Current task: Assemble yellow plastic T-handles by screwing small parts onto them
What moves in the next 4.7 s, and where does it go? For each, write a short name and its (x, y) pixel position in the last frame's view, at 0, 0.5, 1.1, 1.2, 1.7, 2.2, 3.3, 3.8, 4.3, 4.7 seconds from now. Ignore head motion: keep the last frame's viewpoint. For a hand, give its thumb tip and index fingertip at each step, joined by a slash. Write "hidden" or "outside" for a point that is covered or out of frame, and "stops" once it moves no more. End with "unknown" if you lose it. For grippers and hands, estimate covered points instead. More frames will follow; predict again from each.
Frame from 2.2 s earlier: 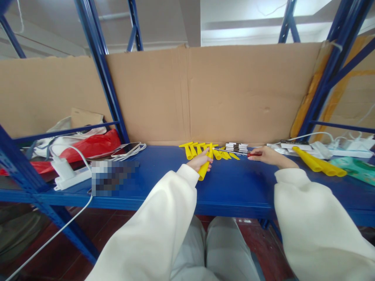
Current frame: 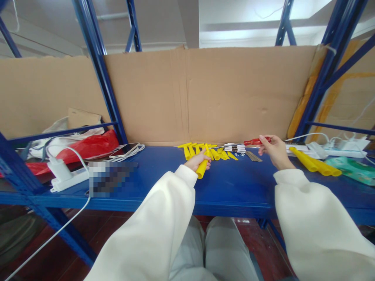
right hand: (256, 135)/(261, 138) (261, 131)/(263, 135) (261, 132)/(263, 136) (263, 132)/(263, 135) (265, 131)/(270, 139) (266, 130)/(266, 136) (266, 131)/(271, 139) (267, 131)/(265, 135) (268, 130)/(271, 138) (268, 129)/(270, 139)

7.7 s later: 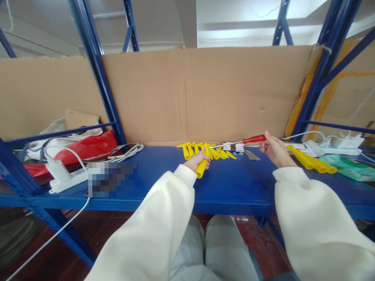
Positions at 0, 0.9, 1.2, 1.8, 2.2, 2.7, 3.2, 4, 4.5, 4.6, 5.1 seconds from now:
red-handled screwdriver: (243, 141) (247, 141) (247, 142) (244, 148) (240, 153) (235, 159) (232, 161) stops
right hand: (262, 128)/(266, 140) (266, 130)/(263, 139) (266, 131)/(265, 139) (259, 136)/(259, 142) (254, 146)/(251, 149) (244, 152)/(249, 158) (242, 157)/(249, 162) (246, 154)/(252, 158) (242, 143)/(240, 143) (237, 142)/(236, 142) (236, 145)/(240, 143)

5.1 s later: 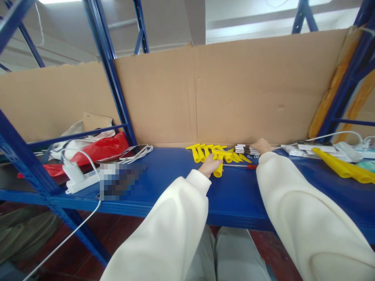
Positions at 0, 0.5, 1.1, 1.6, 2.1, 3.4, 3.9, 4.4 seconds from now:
yellow plastic T-handle: (219, 163) (218, 162) (209, 153) (187, 148) (196, 146) (234, 159) (236, 166) (236, 167)
black and white card sleeve: (244, 146) (246, 139) (238, 132) (227, 142) (223, 146) stops
left hand: (223, 161)/(219, 154) (220, 158)/(214, 152) (211, 148)/(212, 150) (194, 144)/(195, 143) (207, 143)/(205, 145) (211, 146)/(213, 147) (208, 140)/(217, 147) (216, 138)/(218, 145)
right hand: (249, 147)/(254, 145) (255, 136)/(259, 135) (243, 141)/(247, 139) (234, 146)/(239, 144) (229, 150)/(235, 149) stops

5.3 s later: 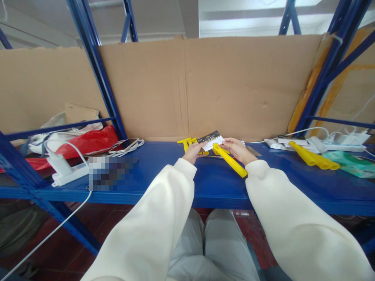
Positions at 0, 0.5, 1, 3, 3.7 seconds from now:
yellow plastic T-handle: (228, 159) (223, 157) (228, 162) (300, 150) (304, 154)
black and white card sleeve: (210, 140) (205, 142) (206, 146) (297, 137) (300, 137)
left hand: (209, 141)/(206, 143) (205, 144)/(202, 142) (205, 142)/(203, 141) (207, 150)/(209, 147) (209, 150)/(210, 149)
right hand: (219, 142)/(222, 141) (213, 147)/(216, 141) (211, 158)/(210, 151) (300, 146)/(294, 145) (307, 147)/(300, 144)

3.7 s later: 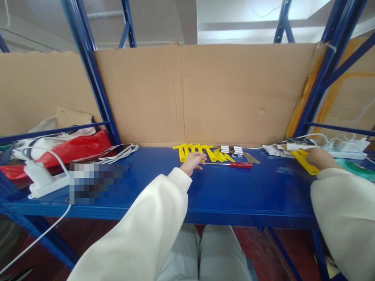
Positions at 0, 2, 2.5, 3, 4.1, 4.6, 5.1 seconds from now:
yellow plastic T-handle: (182, 153) (172, 136) (185, 136) (195, 146) (205, 159) stops
left hand: (205, 156)/(207, 156) (180, 142)/(176, 138) (189, 142)/(186, 141) (195, 152)/(194, 147) (204, 163)/(204, 160) stops
right hand: (307, 154)/(299, 151) (246, 151)/(242, 147) (235, 157)/(235, 157) unknown

